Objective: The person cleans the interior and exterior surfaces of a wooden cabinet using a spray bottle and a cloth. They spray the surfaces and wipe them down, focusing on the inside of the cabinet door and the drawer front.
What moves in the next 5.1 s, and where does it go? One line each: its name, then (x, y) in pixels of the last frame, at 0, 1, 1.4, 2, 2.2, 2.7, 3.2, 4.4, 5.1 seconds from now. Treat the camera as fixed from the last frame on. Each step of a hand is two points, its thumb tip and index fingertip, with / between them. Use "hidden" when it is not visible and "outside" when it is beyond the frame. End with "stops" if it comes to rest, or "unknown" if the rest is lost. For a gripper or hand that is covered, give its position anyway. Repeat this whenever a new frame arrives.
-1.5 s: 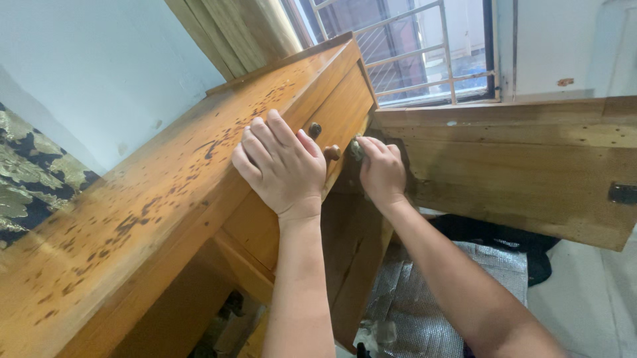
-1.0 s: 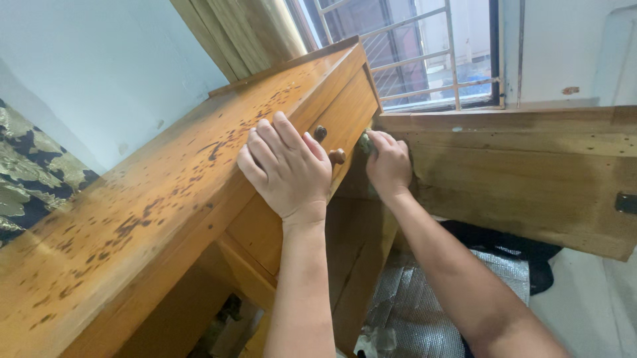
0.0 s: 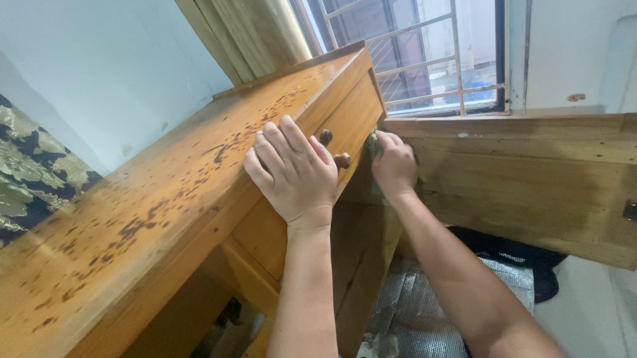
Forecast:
olive green cloth: (373, 145) (362, 164) (353, 179) (341, 204) (345, 202) (341, 208) (342, 208) (320, 233) (309, 252)
left hand: (306, 137)/(280, 120) (304, 138)/(279, 123) (302, 139)/(279, 123) (298, 142)/(278, 121) (288, 159)/(280, 139) (277, 165)/(231, 177) (274, 163)/(239, 184) (268, 158)/(236, 181) (260, 164)/(225, 182)
right hand: (381, 152)/(378, 135) (371, 172)/(366, 154) (363, 185)/(356, 168) (356, 220)/(343, 197) (357, 205)/(348, 190) (349, 212)/(344, 194) (348, 211)/(345, 193) (335, 242)/(322, 225) (320, 260)/(303, 240)

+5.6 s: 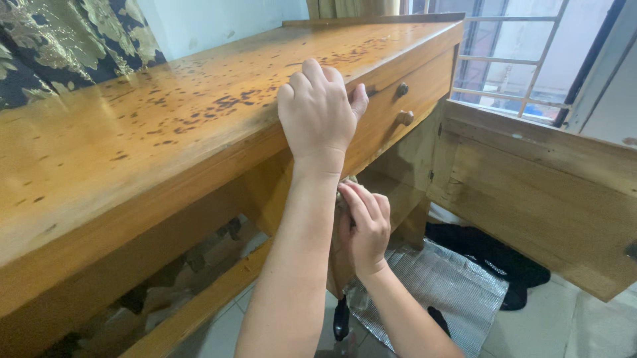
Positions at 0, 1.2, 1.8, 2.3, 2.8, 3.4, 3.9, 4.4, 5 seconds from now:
olive green cloth: (344, 195) (346, 193) (352, 199) (362, 193) (367, 189) (349, 203) (350, 203) (357, 196) (377, 178)
left hand: (357, 85)/(322, 90) (361, 85)/(326, 92) (367, 84)/(330, 91) (367, 84)/(333, 93) stops
right hand: (349, 206)/(342, 185) (342, 212)/(341, 196) (358, 212)/(353, 191) (368, 211)/(365, 184) (369, 199)/(367, 177) (351, 215)/(348, 195) (355, 221)/(350, 199) (366, 211)/(360, 187) (379, 186)/(377, 166)

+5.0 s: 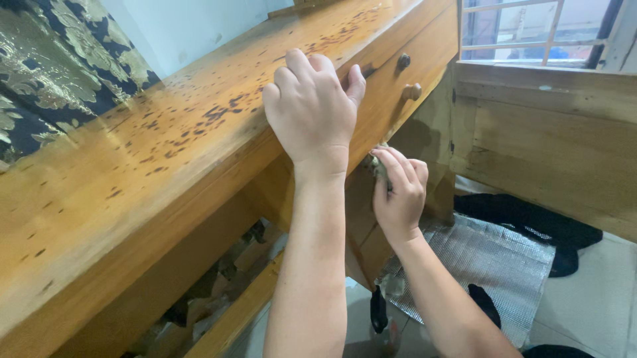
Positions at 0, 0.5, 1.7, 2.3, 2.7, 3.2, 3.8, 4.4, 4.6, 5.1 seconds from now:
olive green cloth: (379, 164) (379, 163) (385, 158) (383, 159) (386, 154) (391, 151) (395, 152) (401, 138) (397, 142) (397, 143)
right hand: (383, 172)/(377, 151) (385, 172)/(378, 152) (391, 165)/(387, 146) (387, 166)/(382, 147) (393, 162)/(386, 142) (398, 158)/(392, 136) (403, 163)/(398, 143) (407, 144)/(406, 124) (402, 153)/(401, 131) (403, 155)/(401, 132)

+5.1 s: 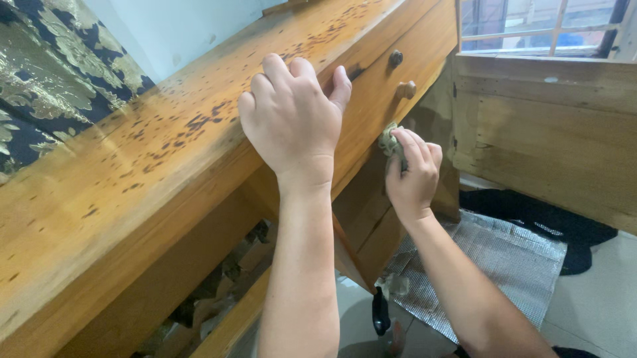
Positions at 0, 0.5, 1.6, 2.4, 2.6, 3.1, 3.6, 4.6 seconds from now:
olive green cloth: (391, 143) (392, 144) (401, 139) (394, 144) (406, 129) (414, 122) (406, 130) (392, 147)
right hand: (399, 156)/(395, 132) (400, 155)/(396, 133) (407, 146)/(405, 125) (401, 157)/(397, 136) (411, 136)/(411, 116) (418, 134)/(422, 112) (414, 139)/(412, 117) (400, 156)/(398, 135)

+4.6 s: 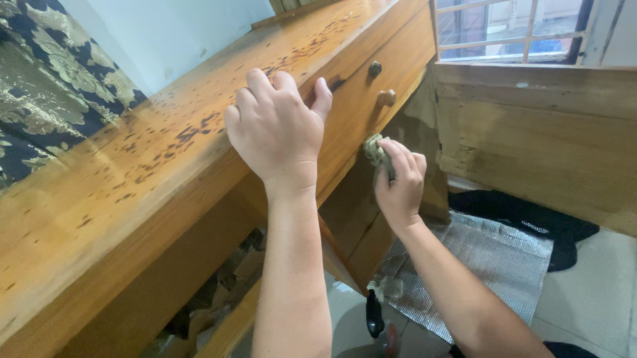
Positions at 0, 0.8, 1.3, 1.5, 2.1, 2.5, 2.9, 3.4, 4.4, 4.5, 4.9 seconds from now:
olive green cloth: (376, 152) (374, 154) (395, 131) (407, 111) (413, 110) (422, 95) (427, 92) (430, 86) (422, 96) (415, 107) (412, 107)
right hand: (384, 161)/(381, 141) (383, 166)/(377, 146) (402, 141)/(399, 120) (412, 122)/(413, 102) (417, 114)/(419, 95) (424, 95)/(430, 77) (430, 95)/(435, 78) (428, 84)/(435, 77) (421, 90)/(428, 79) (415, 107)/(422, 92) (411, 108)/(416, 92)

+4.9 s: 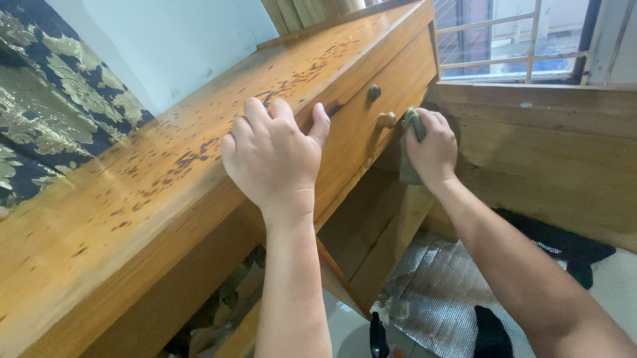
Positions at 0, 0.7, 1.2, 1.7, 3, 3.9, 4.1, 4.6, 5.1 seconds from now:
olive green cloth: (411, 126) (411, 147) (445, 174) (428, 272) (393, 315) (324, 288) (313, 279) (328, 302) (320, 291)
left hand: (313, 103)/(279, 131) (310, 103)/(276, 130) (309, 104)/(275, 132) (310, 107)/(274, 126) (316, 304)/(313, 292) (341, 357)/(326, 331) outside/(329, 333) outside/(333, 333) outside/(336, 332)
right hand: (411, 127)/(415, 111) (411, 151)/(411, 134) (442, 180)/(447, 164) (419, 250)/(415, 247) (386, 312)/(388, 286) (336, 300)/(323, 283) (326, 288)/(315, 272) (338, 314)/(329, 296) (331, 304)/(322, 287)

